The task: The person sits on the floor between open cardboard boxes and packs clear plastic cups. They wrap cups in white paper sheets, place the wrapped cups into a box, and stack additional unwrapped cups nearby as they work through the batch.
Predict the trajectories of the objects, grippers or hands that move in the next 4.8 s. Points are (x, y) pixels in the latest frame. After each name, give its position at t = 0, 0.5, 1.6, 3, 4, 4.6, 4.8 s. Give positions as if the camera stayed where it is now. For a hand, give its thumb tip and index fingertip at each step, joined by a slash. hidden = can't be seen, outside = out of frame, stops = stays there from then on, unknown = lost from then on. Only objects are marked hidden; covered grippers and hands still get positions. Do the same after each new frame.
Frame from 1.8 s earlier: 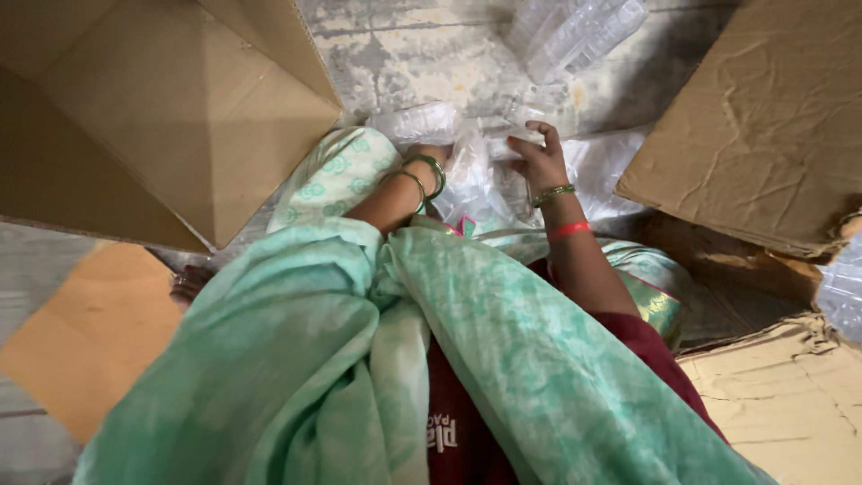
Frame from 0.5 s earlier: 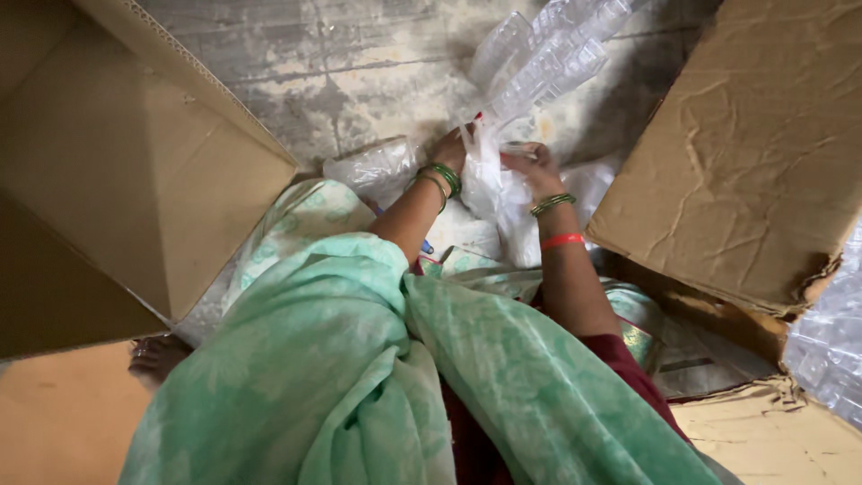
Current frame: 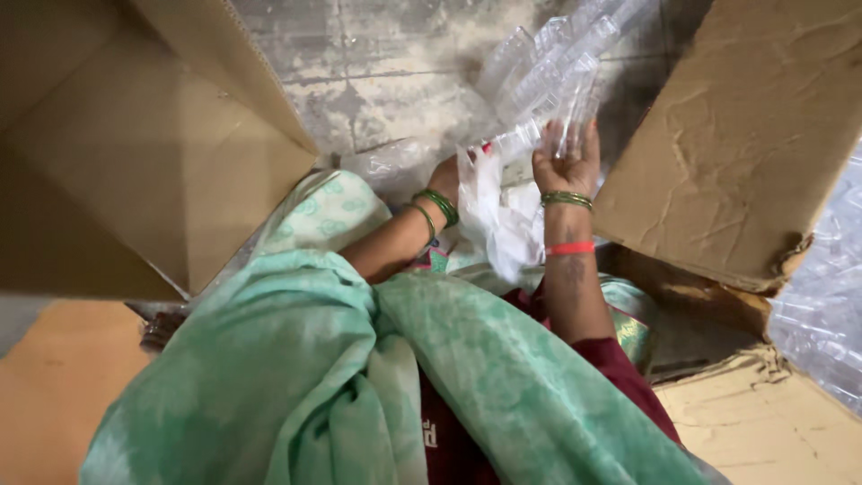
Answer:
bunch of thin whitish plastic bags: (496, 209) (498, 221) (473, 224) (402, 224) (483, 234) (495, 255) (494, 261)
bagged stack of clear plastic cups: (393, 162) (393, 162) (393, 162) (441, 157) hidden (456, 178) (456, 178)
stack of clear plastic cups: (571, 115) (580, 119) (503, 153) stops
left hand: (490, 166)/(492, 155) (484, 156)/(492, 161) (477, 176)/(470, 184) (426, 179)/(404, 150) (490, 180)/(485, 161) (500, 211)/(498, 216) (502, 212)/(492, 227)
right hand: (595, 120)/(575, 119) (603, 116)/(593, 107) (511, 145)/(524, 137) (417, 183)/(440, 172) (514, 200)/(514, 202) (542, 207)/(534, 224) (549, 215)/(531, 226)

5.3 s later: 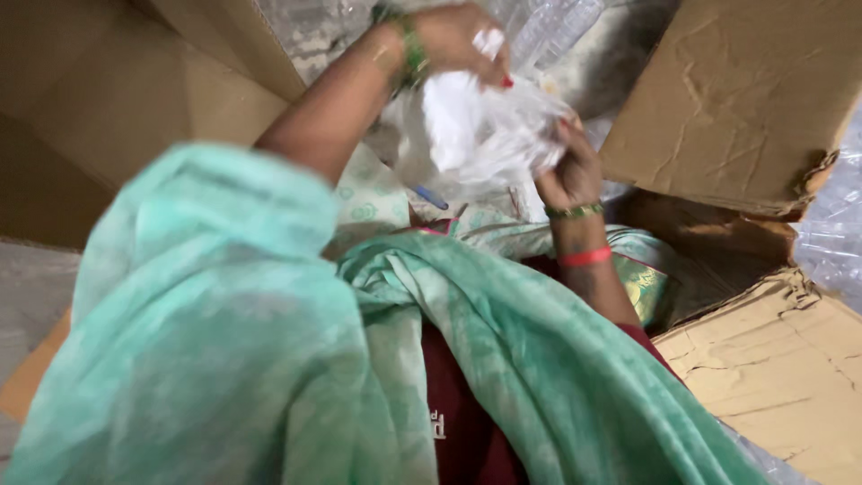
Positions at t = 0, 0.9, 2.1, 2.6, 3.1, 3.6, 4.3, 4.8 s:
bunch of thin whitish plastic bags: (471, 124) (441, 185) (410, 176) (393, 182) (374, 158) (371, 173) (234, 125) (292, 132)
bagged stack of clear plastic cups: (473, 143) (488, 151) (477, 120) (439, 136) (438, 131) (390, 117) (249, 112) (205, 69)
stack of clear plastic cups: hidden hidden (567, 109) (477, 101) (484, 103) (392, 87) (179, 65) (170, 50)
left hand: (498, 94)/(494, 82) (472, 129)/(472, 130) (458, 154)/(455, 117) (416, 166)/(416, 132) (407, 147)/(393, 109) (405, 112)/(379, 74) (153, 36)/(177, 68) (230, 52)/(229, 52)
right hand: (561, 139)/(563, 132) (487, 163)/(501, 123) (511, 140)/(528, 102) (445, 153)/(436, 108) (432, 158)/(435, 120) (412, 152)/(408, 124) (273, 116)/(292, 107) (370, 153)/(354, 131)

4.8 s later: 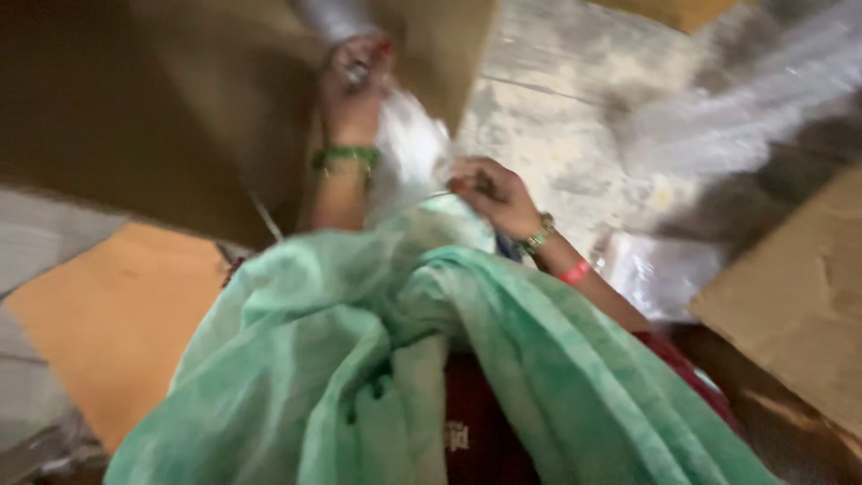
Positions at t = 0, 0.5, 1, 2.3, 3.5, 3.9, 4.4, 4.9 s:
bunch of thin whitish plastic bags: (408, 145) (523, 236) (528, 222) (542, 250) (537, 213) (526, 222) (544, 211) (532, 223)
stack of clear plastic cups: (667, 159) (667, 159) (596, 179) (604, 185) (604, 185) (596, 189) (590, 184) (580, 196)
stack of clear plastic cups: hidden hidden hidden (713, 158) (713, 158) (713, 158) (666, 176) (619, 177)
left hand: (387, 48)/(383, 45) (536, 168)/(531, 170) (530, 148)/(533, 156) (553, 209)/(547, 211) (570, 165)/(568, 166) (532, 161)/(524, 172) (539, 170)/(534, 168) (545, 162)/(539, 168)
right hand: (469, 189)/(463, 163) (615, 143)/(678, 157) (575, 176)/(595, 171) (596, 216)/(592, 228) (603, 170)/(607, 160) (597, 179)/(642, 173) (621, 170)/(659, 158) (574, 208)/(598, 197)

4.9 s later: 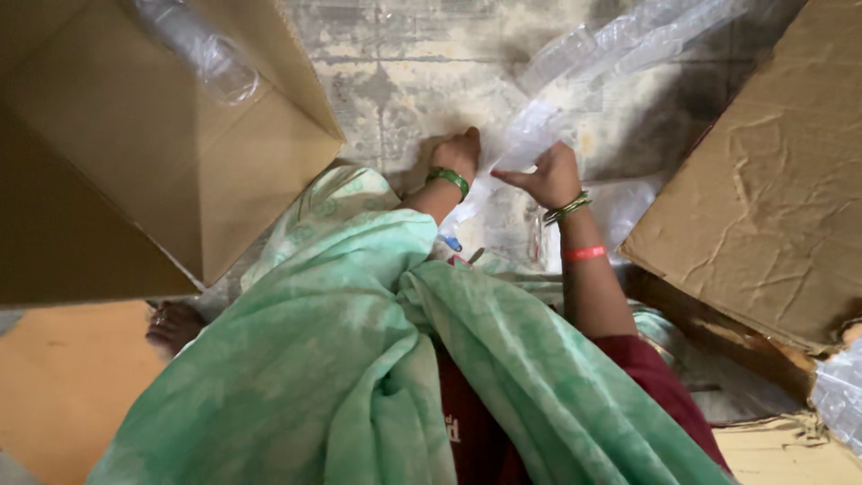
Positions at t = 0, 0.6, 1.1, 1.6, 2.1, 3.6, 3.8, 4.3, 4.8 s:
bunch of thin whitish plastic bags: (474, 195) (478, 235) (491, 238) (486, 246) (493, 178) (456, 187) (339, 138) (168, 131) (424, 218)
stack of clear plastic cups: (501, 159) hidden hidden hidden hidden (487, 178) (370, 164) (209, 67) (184, 87)
stack of clear plastic cups: (529, 132) (522, 138) (522, 138) (522, 138) hidden (488, 113) (272, 64) (140, 8) (136, 30)
left hand: (472, 131)/(468, 139) (468, 167)/(479, 162) (494, 190)/(492, 188) (488, 184)/(489, 200) (506, 118)/(508, 116) (484, 142)/(461, 88) (302, 80)/(259, 51) (140, 20)/(60, 0) (441, 161)/(441, 132)
right hand: (500, 173)/(522, 156) (521, 220)/(528, 194) (520, 208)/(527, 209) (558, 195)/(546, 210) (611, 125)/(606, 114) (464, 195)/(484, 147) (421, 204)/(425, 145) (232, 115)/(244, 80) (518, 88)/(577, 74)

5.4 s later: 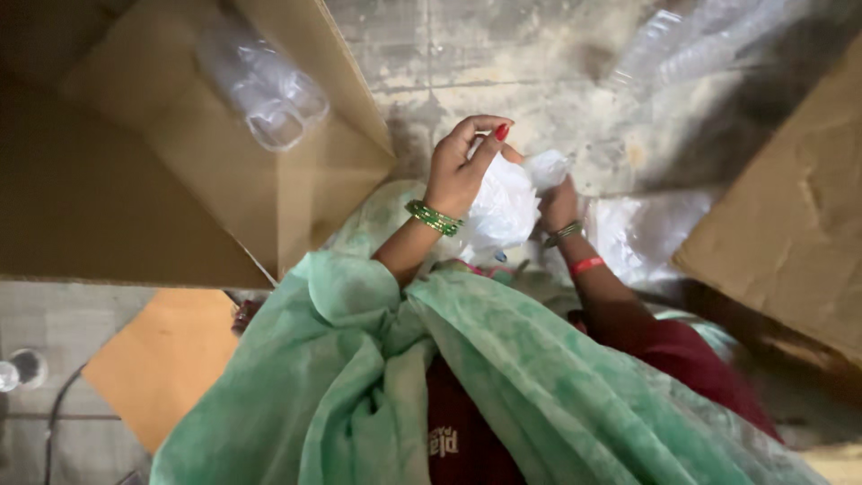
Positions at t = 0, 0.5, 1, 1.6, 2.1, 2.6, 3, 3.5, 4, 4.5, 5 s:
bunch of thin whitish plastic bags: (498, 205) (524, 248) (532, 251) (522, 261) (510, 213) (527, 228) (532, 227) (502, 227) (487, 231) (473, 227) (530, 189)
stack of clear plastic cups: (544, 170) (541, 185) (541, 185) (541, 185) (541, 185) (545, 178) (549, 177) (534, 185) (526, 206) hidden hidden
stack of clear plastic cups: hidden hidden (639, 69) (639, 69) (639, 69) (644, 50) (612, 98) (588, 160) (564, 164) (569, 180) (569, 180)
left hand: (500, 139)/(504, 128) (537, 188)/(535, 162) (530, 204)/(530, 214) (518, 205)/(524, 223) (503, 161)/(508, 160) (499, 164)/(506, 188) (513, 174)/(518, 172) (519, 166)/(523, 140) (518, 172)/(534, 153) (488, 158)/(507, 140) (518, 178)/(515, 141)
right hand: (530, 185)/(541, 154) (556, 226)/(559, 204) (578, 216)/(581, 227) (563, 232)/(553, 242) (552, 166)/(552, 166) (599, 54)/(669, 43) (583, 121)/(628, 98) (570, 194)/(581, 152) (545, 200)/(545, 169) (589, 214)/(611, 160) (537, 198)/(558, 190)

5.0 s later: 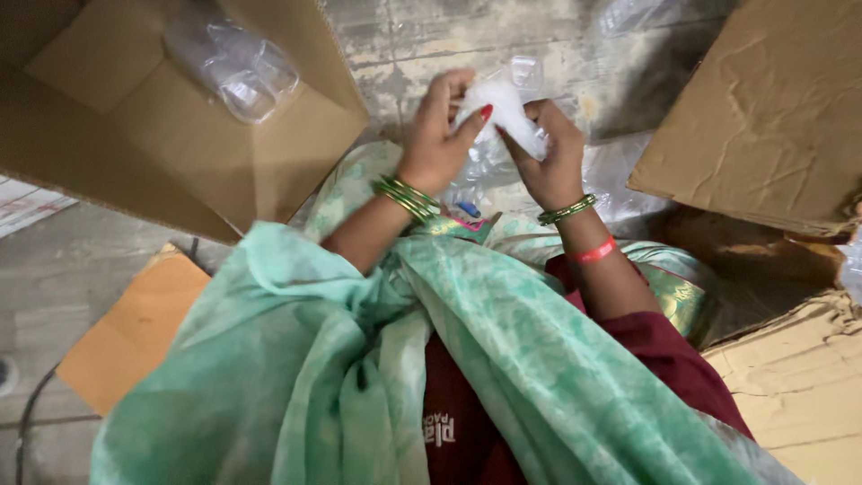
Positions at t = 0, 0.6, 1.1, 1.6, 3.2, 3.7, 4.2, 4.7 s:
bunch of thin whitish plastic bags: (490, 124) (493, 193) (500, 204) (515, 128) (298, 146) (251, 158) (428, 179) (463, 171)
stack of clear plastic cups: hidden hidden hidden hidden (293, 117) (242, 120) (227, 108) (227, 108)
stack of clear plastic cups: (523, 78) (523, 78) (523, 78) hidden (215, 72) (201, 81) (201, 71) (201, 71)
stack of clear plastic cups: (628, 16) (628, 16) (628, 16) (628, 16) (628, 16) (628, 16) (628, 16) (576, 53)
left hand: (479, 115)/(472, 79) (495, 156)/(493, 143) (496, 157)/(503, 163) (502, 73)/(495, 80) (204, 92)/(222, 90) (184, 101)/(176, 113) (427, 124)/(423, 111) (436, 94)/(449, 104)
right hand: (498, 132)/(516, 122) (524, 149)/(524, 152) (533, 167)/(531, 178) (573, 60)/(565, 63) (346, 176)/(328, 129) (265, 153)/(274, 110) (537, 91)/(548, 88) (543, 71)/(579, 44)

